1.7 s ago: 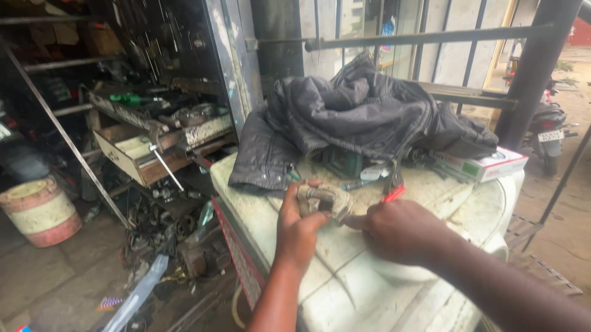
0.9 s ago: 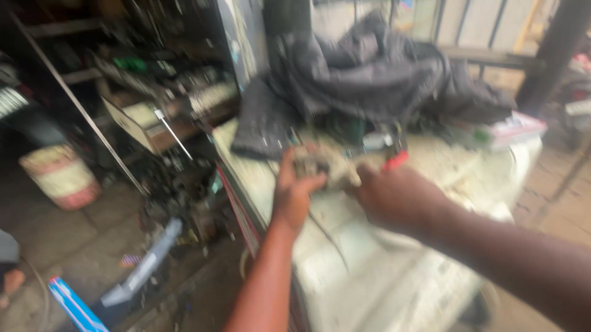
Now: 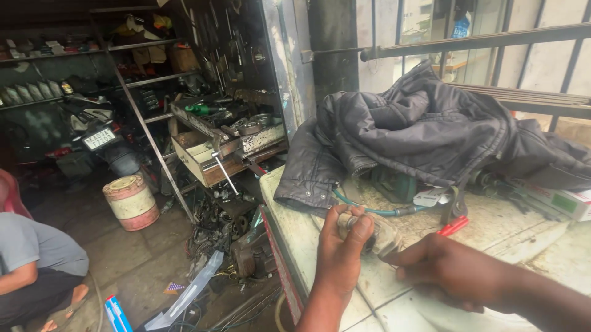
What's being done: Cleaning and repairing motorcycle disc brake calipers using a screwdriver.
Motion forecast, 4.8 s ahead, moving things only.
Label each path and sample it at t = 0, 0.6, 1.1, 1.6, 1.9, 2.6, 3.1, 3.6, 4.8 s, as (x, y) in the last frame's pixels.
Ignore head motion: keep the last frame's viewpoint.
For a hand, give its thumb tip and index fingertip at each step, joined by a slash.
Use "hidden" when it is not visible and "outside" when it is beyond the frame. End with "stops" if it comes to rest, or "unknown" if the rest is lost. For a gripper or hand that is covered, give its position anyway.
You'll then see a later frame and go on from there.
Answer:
dusty metal brake caliper: (372, 232) (372, 233) (376, 237) (374, 239) (376, 234) (376, 226) (378, 235) (382, 239) (404, 253)
left hand: (364, 220)/(360, 212) (364, 220)/(360, 214) (367, 223)/(364, 217) (363, 224)/(362, 217) (363, 220)/(362, 214) (355, 217)/(349, 203) (363, 219)/(359, 192) (364, 222)/(357, 193) (396, 212)/(380, 191)
right hand: (404, 274)/(386, 273) (420, 277)/(415, 261) (427, 284)/(405, 269) (409, 285)/(390, 275) (424, 281)/(413, 263) (443, 270)/(416, 257) (443, 288)/(393, 259) (443, 293)/(394, 265) (440, 287)/(403, 272)

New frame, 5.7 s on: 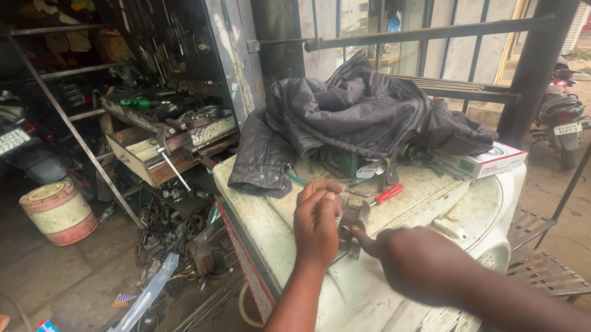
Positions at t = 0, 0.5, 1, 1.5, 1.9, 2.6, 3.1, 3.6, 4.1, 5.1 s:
thin metal screwdriver: hidden hidden hidden hidden hidden hidden (368, 221) (368, 219) (367, 227) (365, 243)
left hand: (330, 197)/(338, 214) (334, 200)/(345, 210) (336, 183)/(346, 195) (339, 190)/(347, 206) (335, 190)/(345, 194) (326, 199)/(338, 199) (325, 199)/(336, 201) (324, 199)/(335, 201) (327, 203)/(337, 206) (335, 196)/(339, 190)
right hand: (399, 264)/(371, 241) (395, 253)/(353, 224) (392, 243)/(354, 230) (405, 247)/(369, 234) (396, 232)/(356, 218) (395, 249)/(369, 234) (386, 238)/(351, 219) (394, 243)/(359, 221) (396, 250)/(361, 232) (388, 254)/(360, 240)

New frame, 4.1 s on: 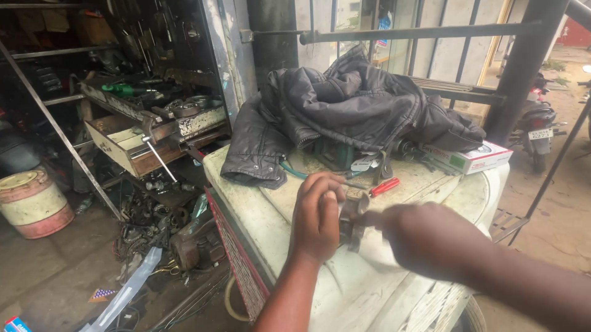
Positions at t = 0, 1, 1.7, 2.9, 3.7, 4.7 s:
dusty metal brake caliper: (351, 217) (355, 214) (356, 217) (361, 211) (359, 204) (358, 203)
thin metal screwdriver: (368, 221) (366, 238) (364, 240) hidden hidden (383, 237)
left hand: (330, 197)/(339, 199) (338, 189)/(341, 184) (335, 195)/(343, 186) (339, 202)/(348, 190) (346, 223)/(358, 180) (349, 227)/(353, 193)
right hand: (397, 245)/(361, 226) (390, 248)/(361, 234) (383, 246)/(360, 234) (403, 250)/(373, 226) (408, 239)/(380, 215) (399, 248)/(385, 247)

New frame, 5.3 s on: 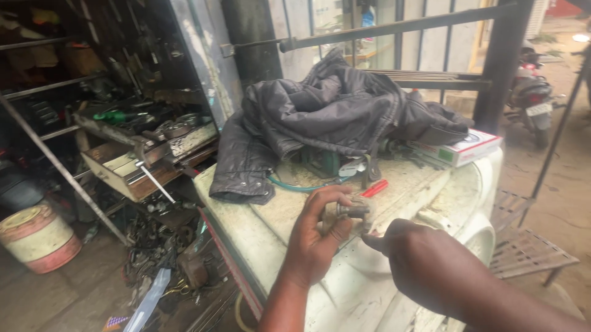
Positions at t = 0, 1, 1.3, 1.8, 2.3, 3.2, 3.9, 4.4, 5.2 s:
dusty metal brake caliper: (348, 217) (337, 214) (336, 208) (335, 218) (333, 214) (334, 212) (338, 212) (338, 210) (310, 210)
thin metal screwdriver: hidden hidden hidden hidden hidden (360, 246) (347, 241) (337, 237) (318, 226)
left hand: (354, 221)/(348, 203) (330, 213)/(326, 185) (325, 203)/(319, 182) (326, 215)/(328, 192) (324, 211)/(325, 190) (325, 210)/(326, 190) (338, 214)/(339, 187) (334, 209)/(338, 186) (268, 186)/(284, 172)
right hand: (402, 262)/(371, 238) (380, 254)/(363, 235) (378, 240)/(365, 229) (391, 259)/(368, 231) (380, 257)/(362, 235) (375, 255)/(360, 243) (363, 296)/(353, 255) (340, 278)/(346, 252) (367, 265)/(332, 221)

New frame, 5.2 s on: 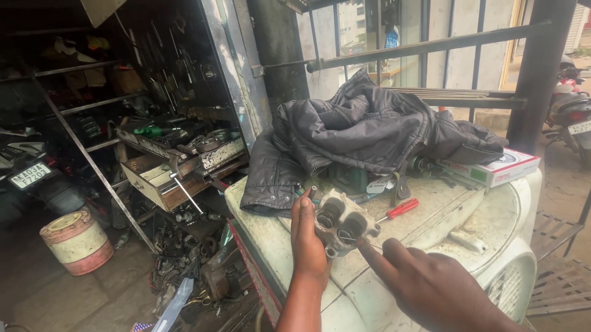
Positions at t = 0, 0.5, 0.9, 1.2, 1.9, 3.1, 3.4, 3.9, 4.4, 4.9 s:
dusty metal brake caliper: (342, 223) (353, 220) (354, 220) (347, 228) (359, 230) (358, 230) (366, 229) (363, 225) (369, 227) (373, 232)
thin metal screwdriver: (350, 239) (358, 236) (359, 237) (353, 242) (371, 251) (370, 250) (370, 247) (370, 243) hidden hidden
left hand: (302, 200)/(316, 187) (335, 199)/(326, 192) (330, 203)/(325, 194) (319, 205)/(332, 198) (350, 214)/(335, 199) (349, 222)/(336, 202) (361, 230)/(340, 203) (357, 227)/(337, 201) (379, 238)/(354, 208) (368, 233)/(360, 211)
right hand: (399, 280)/(364, 235) (397, 275)/(377, 239) (399, 282)/(379, 242) (399, 277)/(371, 240) (408, 302)/(388, 259) (422, 278)/(393, 250) (419, 300)/(395, 258) (409, 279)/(382, 241) (415, 280)/(391, 259) (432, 271)/(396, 243)

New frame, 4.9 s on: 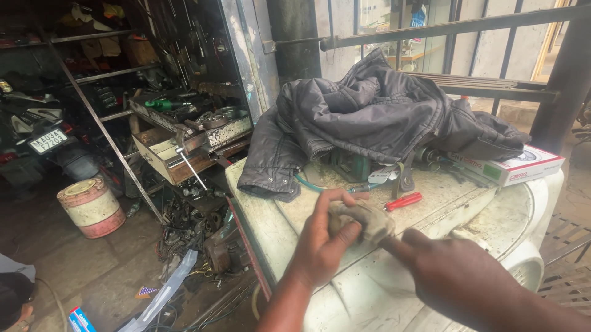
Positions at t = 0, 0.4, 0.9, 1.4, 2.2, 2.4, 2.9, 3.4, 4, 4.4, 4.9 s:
dusty metal brake caliper: (362, 222) (365, 219) (353, 221) (348, 214) (347, 209) (343, 210) (338, 204) (349, 219) (356, 244) (366, 239) (367, 237)
thin metal screwdriver: hidden hidden hidden hidden (371, 233) (372, 232) (375, 227) (376, 246) (374, 244) stops
left hand: (356, 223)/(351, 199) (368, 230)/(355, 209) (340, 239)/(342, 197) (335, 231)/(333, 201) (336, 224)/(330, 203) (334, 222)/(328, 206) (338, 218)/(325, 200) (326, 201)/(334, 211) (330, 206)/(337, 205) (355, 226)/(353, 204) (352, 222)/(354, 202)
right hand: (422, 267)/(389, 236) (424, 260)/(394, 237) (403, 257)/(385, 235) (390, 245)/(379, 227) (385, 246)/(375, 230) (412, 242)/(384, 212) (385, 232)/(373, 219) (390, 258)/(380, 242) (406, 295)/(373, 272) (416, 286)/(393, 264) (427, 257)/(384, 242)

